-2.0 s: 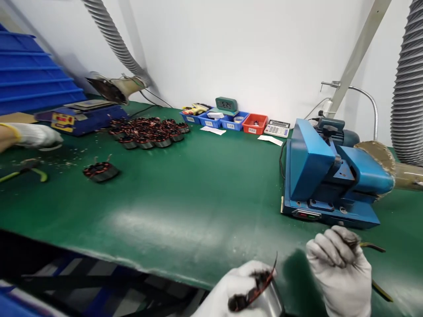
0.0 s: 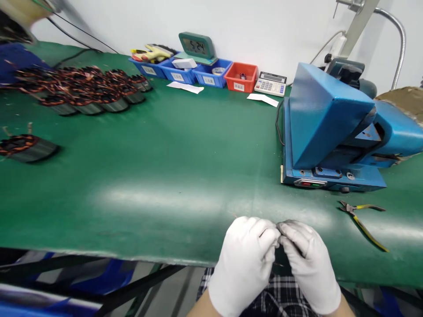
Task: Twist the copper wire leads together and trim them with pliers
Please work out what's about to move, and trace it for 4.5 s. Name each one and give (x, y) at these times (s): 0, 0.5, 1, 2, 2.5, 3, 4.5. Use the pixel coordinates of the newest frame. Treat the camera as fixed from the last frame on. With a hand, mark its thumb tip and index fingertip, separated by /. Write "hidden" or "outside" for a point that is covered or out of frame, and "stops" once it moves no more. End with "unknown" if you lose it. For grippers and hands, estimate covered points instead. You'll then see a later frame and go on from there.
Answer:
left hand: (269, 241)/(276, 242) (269, 244)/(278, 244) (269, 247)/(277, 248) (271, 245)/(279, 248) (273, 238)/(279, 232) (271, 245)/(277, 241) (269, 249)/(279, 246)
right hand: (284, 239)/(278, 236) (286, 241)/(284, 246) (285, 243)/(284, 253) (289, 243)/(280, 244) (302, 250)/(299, 245) (303, 248)/(300, 235) (289, 243)/(294, 264)

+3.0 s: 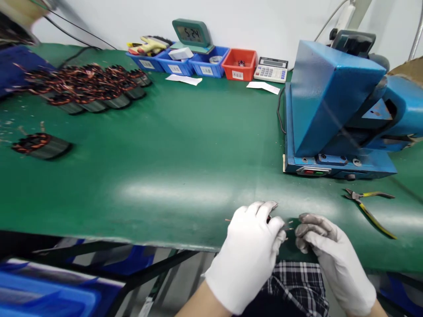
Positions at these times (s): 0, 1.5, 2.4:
right hand: (304, 235)/(301, 222) (290, 230)/(295, 250) (289, 230)/(295, 252)

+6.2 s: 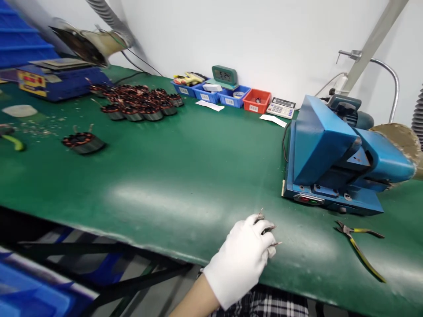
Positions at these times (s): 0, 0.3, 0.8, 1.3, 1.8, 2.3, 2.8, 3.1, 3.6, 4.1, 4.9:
copper-wound stator coil: (263, 232) (263, 234) (262, 237) (263, 237) (265, 242) (264, 244) (263, 243) (263, 243) (263, 242) (268, 242) (281, 252)
yellow-handled cutting pliers: (355, 241) (355, 241) (355, 241) (355, 241) (355, 241) (355, 241) (355, 241) (355, 241) (355, 241) (356, 243) (307, 295)
left hand: (268, 247)/(272, 254) (267, 248)/(275, 253) (262, 249)/(272, 249) (267, 247)/(274, 247) (268, 250)/(273, 253) (263, 252)/(272, 254) (263, 252)/(272, 254) (264, 251)/(271, 256) (264, 250)/(274, 255) (269, 252)/(280, 257) (284, 265)/(297, 268)

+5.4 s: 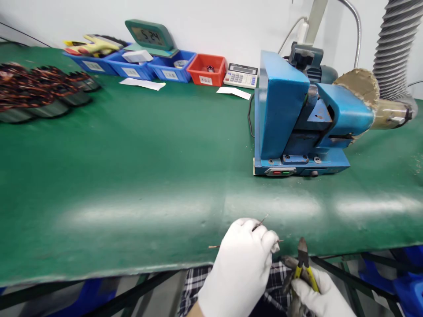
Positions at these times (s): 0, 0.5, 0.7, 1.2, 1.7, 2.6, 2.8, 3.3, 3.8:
copper-wound stator coil: (254, 232) (254, 233) (255, 232) (256, 240) (257, 249) (243, 238) (233, 239) (243, 236) (244, 236)
yellow-handled cutting pliers: (302, 267) (294, 261) (294, 262) (319, 271) (293, 268) hidden hidden (279, 265) (294, 260)
left hand: (261, 249)/(275, 246) (263, 251)/(275, 246) (264, 251)/(276, 243) (269, 244)/(277, 235) (263, 256)/(278, 254) (256, 292)/(250, 270) (253, 251)/(258, 231) (249, 255)/(261, 252) (249, 255)/(262, 254)
right hand: (293, 279)/(286, 276) (291, 272)/(289, 257) (290, 274)/(289, 263) (310, 271)/(306, 267) (288, 279)/(284, 269) unknown

